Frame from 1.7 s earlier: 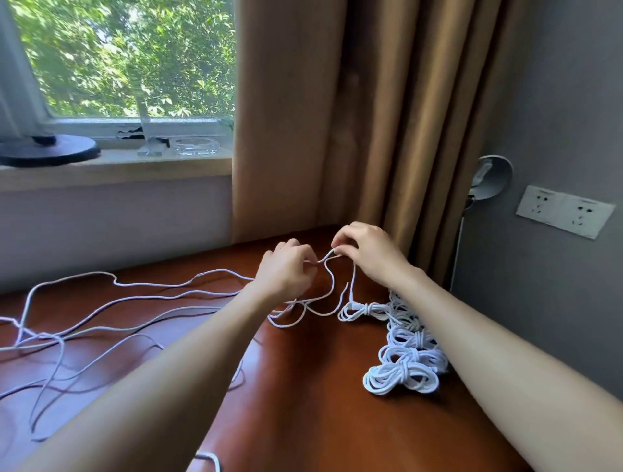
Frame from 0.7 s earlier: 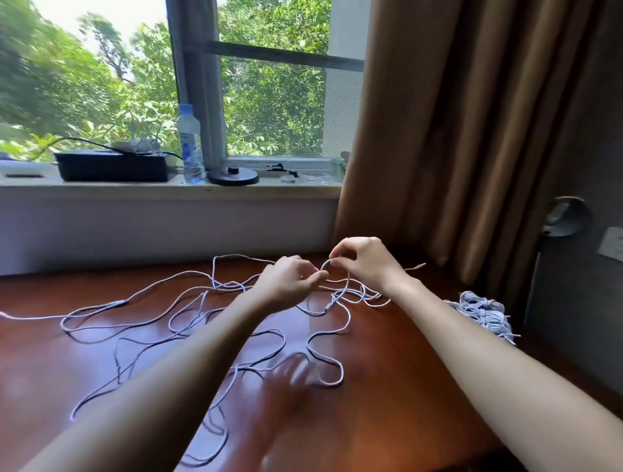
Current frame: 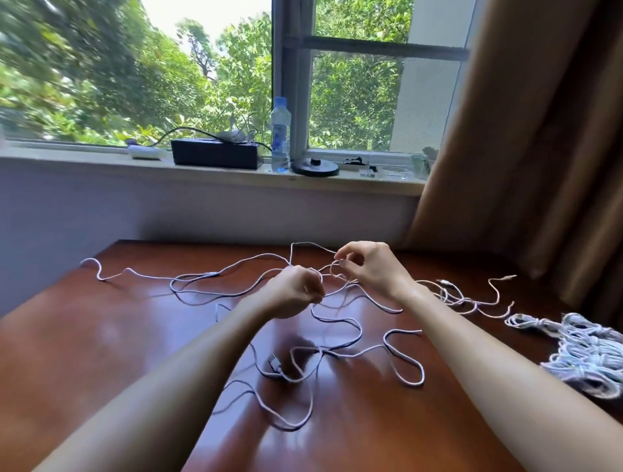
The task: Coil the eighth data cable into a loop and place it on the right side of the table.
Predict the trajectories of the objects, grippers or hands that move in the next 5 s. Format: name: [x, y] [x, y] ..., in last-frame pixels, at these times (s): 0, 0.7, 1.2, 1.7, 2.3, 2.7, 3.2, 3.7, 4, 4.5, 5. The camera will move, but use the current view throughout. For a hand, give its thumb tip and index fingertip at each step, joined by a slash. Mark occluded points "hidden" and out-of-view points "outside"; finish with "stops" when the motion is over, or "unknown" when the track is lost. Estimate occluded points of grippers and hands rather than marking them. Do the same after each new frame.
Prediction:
white USB data cable: [326, 307] [314, 300] [314, 310] [312, 300] [311, 299] [295, 313] [306, 302] [310, 299] [311, 297] [313, 297] [308, 296]
left hand: [316, 299]/[321, 300] [286, 272]/[292, 270] [303, 269]/[296, 283] [276, 262]/[276, 270] [256, 252]/[268, 249] [253, 257]/[280, 252] [277, 263]/[294, 271] [306, 283]/[311, 298] [313, 291]/[295, 310] [297, 281]/[302, 314] [255, 258]/[269, 271]
right hand: [341, 264]/[338, 263] [334, 262]/[330, 270] [328, 272]/[327, 271] [332, 279]/[329, 277] [320, 298]/[320, 295] [301, 314]/[298, 313] [314, 301]/[316, 292] [325, 288]/[319, 285] [316, 289]/[326, 287] [330, 281]/[336, 279] [321, 302]/[311, 296]

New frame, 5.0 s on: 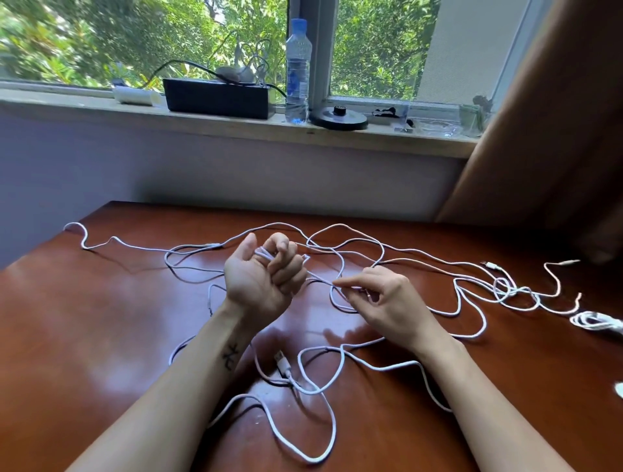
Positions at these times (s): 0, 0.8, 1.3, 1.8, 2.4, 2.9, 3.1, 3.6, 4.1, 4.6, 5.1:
white USB data cable: [331, 284] [327, 290] [329, 286] [342, 295] [343, 299] [339, 277] [329, 278] [315, 296] [310, 290] [315, 273] [323, 268]
left hand: [265, 233]/[282, 252] [265, 227]/[269, 211] [288, 244]/[304, 238] [318, 262]/[324, 280] [306, 244]/[286, 278] [289, 242]/[286, 274] [270, 236]/[272, 262] [240, 234]/[264, 232] [260, 226]/[265, 212] [301, 236]/[282, 197] [324, 275]/[314, 229]
right hand: [346, 291]/[334, 283] [336, 294]/[339, 291] [354, 288]/[339, 283] [361, 263]/[368, 260] [356, 272]/[354, 262] [352, 277]/[355, 273] [350, 286]/[341, 278] [339, 304]/[330, 297] [335, 295]/[327, 288] [348, 274]/[338, 267] [361, 263]/[362, 257]

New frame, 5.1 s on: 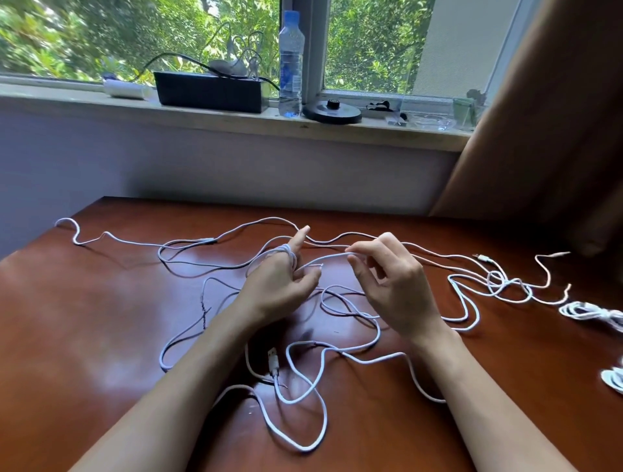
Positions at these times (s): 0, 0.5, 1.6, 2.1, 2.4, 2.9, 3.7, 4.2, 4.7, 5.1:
white USB data cable: [316, 261] [321, 244] [297, 282] [301, 276] [308, 269] [303, 261] [312, 248] [273, 259] [258, 252] [258, 243]
left hand: [317, 268]/[307, 222] [304, 244]/[305, 285] [251, 231]/[261, 224] [271, 233]/[282, 221] [291, 240]/[301, 237] [315, 263]/[313, 260] [307, 251]/[311, 285] [274, 233]/[286, 261] [223, 226]/[236, 220] [261, 214]/[232, 197]
right hand: [354, 255]/[355, 250] [361, 248]/[363, 242] [324, 289]/[332, 287] [331, 278]/[336, 272] [343, 271]/[339, 263] [353, 252]/[362, 246] [349, 257]/[363, 263] [340, 268]/[348, 271] [333, 284]/[332, 278] [322, 288]/[323, 286]

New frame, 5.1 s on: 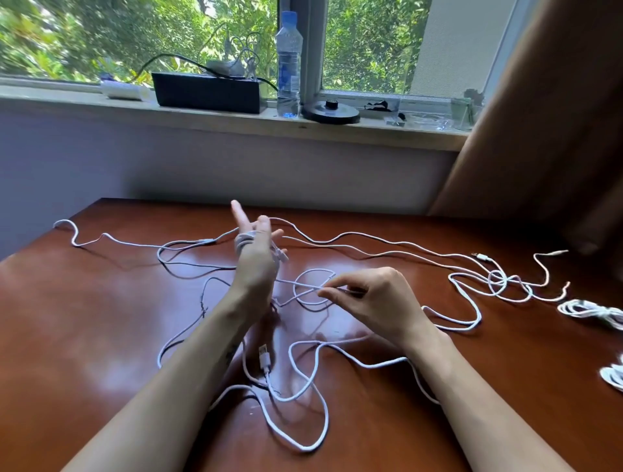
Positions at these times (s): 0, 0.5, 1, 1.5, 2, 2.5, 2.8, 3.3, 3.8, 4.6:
white USB data cable: [258, 243] [273, 252] [288, 257] [286, 254] [286, 255] [293, 259] [284, 261] [275, 260] [258, 255] [257, 243]
left hand: [261, 214]/[231, 198] [297, 242]/[306, 210] [322, 272]/[323, 257] [319, 258]/[304, 275] [311, 250]/[303, 285] [319, 253]/[302, 294] [295, 233]/[303, 274] [282, 233]/[304, 264] [253, 224]/[278, 226] [280, 223]/[266, 196]
right hand: [322, 288]/[323, 286] [347, 259]/[341, 250] [363, 247]/[353, 237] [359, 246]/[374, 249] [364, 246]/[361, 240] [357, 255]/[352, 245] [358, 263]/[355, 253] [367, 250]/[363, 245] [352, 274]/[353, 273] [333, 289]/[322, 276]

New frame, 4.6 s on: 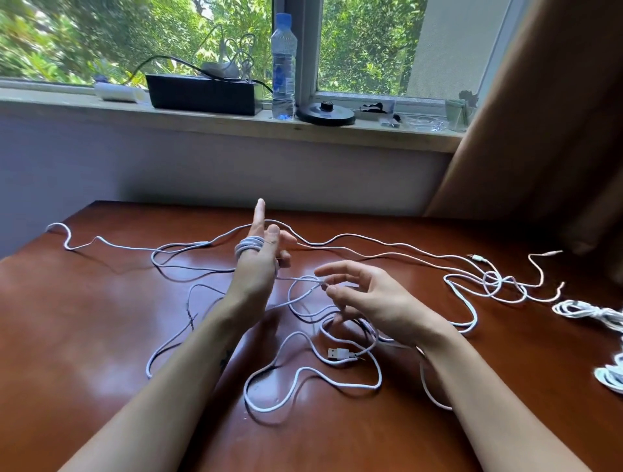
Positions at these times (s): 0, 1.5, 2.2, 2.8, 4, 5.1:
white USB data cable: [251, 246] [278, 258] [289, 279] [314, 286] [313, 271] [315, 281]
left hand: [274, 225]/[260, 198] [311, 262]/[302, 268] [336, 293]/[315, 305] [336, 295]/[308, 313] [320, 288]/[300, 292] [320, 265]/[318, 258]
right hand: [328, 292]/[317, 278] [336, 264]/[336, 267] [317, 286]/[308, 281] [321, 282]/[313, 269] [327, 270]/[312, 253] [336, 265]/[332, 276]

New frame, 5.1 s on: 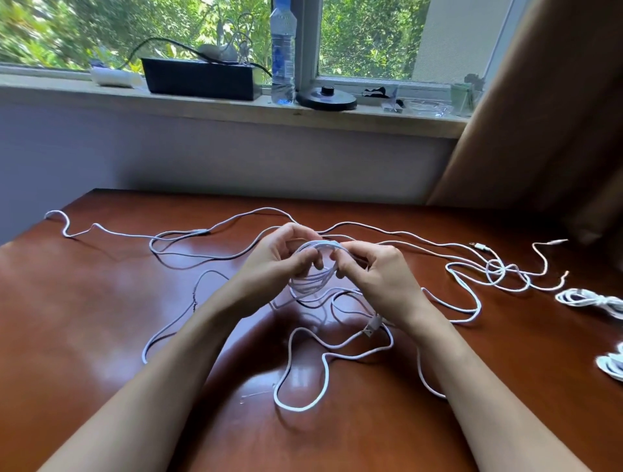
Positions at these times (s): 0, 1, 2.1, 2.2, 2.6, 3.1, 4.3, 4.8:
white USB data cable: [313, 268] [321, 250] [311, 245] [308, 245] [305, 246] [319, 263] [347, 267] [322, 233]
left hand: [318, 251]/[317, 244] [297, 245]/[310, 239] [288, 236]/[300, 236] [288, 237]/[297, 238] [283, 242]/[294, 251] [307, 254]/[318, 250] [324, 254]/[341, 255] [298, 233]/[311, 241]
right hand: [335, 251]/[331, 262] [344, 245]/[342, 267] [327, 280]/[326, 277] [324, 278]/[328, 279] [316, 271]/[315, 268] [331, 257]/[327, 258] [360, 237]/[357, 242] [319, 271]/[325, 277]

